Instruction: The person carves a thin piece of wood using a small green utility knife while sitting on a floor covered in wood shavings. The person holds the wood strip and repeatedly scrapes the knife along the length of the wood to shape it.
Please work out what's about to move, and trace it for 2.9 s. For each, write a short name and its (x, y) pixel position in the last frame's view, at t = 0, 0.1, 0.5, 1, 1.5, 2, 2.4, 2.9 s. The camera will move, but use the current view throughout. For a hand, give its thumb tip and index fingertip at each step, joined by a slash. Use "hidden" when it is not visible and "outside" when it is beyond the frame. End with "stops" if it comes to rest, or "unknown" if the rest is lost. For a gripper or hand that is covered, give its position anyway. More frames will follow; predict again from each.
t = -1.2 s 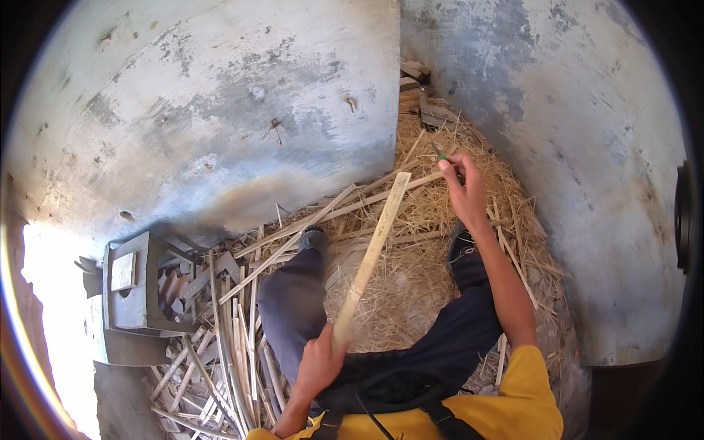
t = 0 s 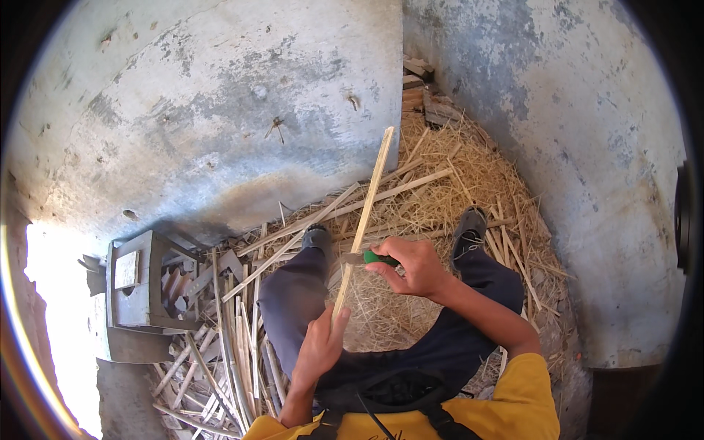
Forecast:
thin pale wood strip: (362, 228) (362, 228) (359, 239) (360, 261) (335, 244) (357, 243) (353, 223) (351, 218)
small green utility knife: (374, 258) (374, 258) (383, 233) (446, 167) (408, 204) (382, 248) (365, 264) (364, 258)
left hand: (345, 317)/(344, 313) (345, 313)/(343, 316) (343, 322)/(341, 324) (335, 340)/(338, 354) (313, 295)/(338, 317) (332, 294)/(346, 305) (336, 293)/(336, 304) (343, 295)/(331, 301)
right hand: (368, 269)/(380, 256) (368, 269)/(380, 256) (376, 241)/(388, 230) (431, 161)/(439, 166) (400, 209)/(407, 197) (375, 260)/(382, 243) (363, 277)/(368, 262) (364, 271)/(368, 256)

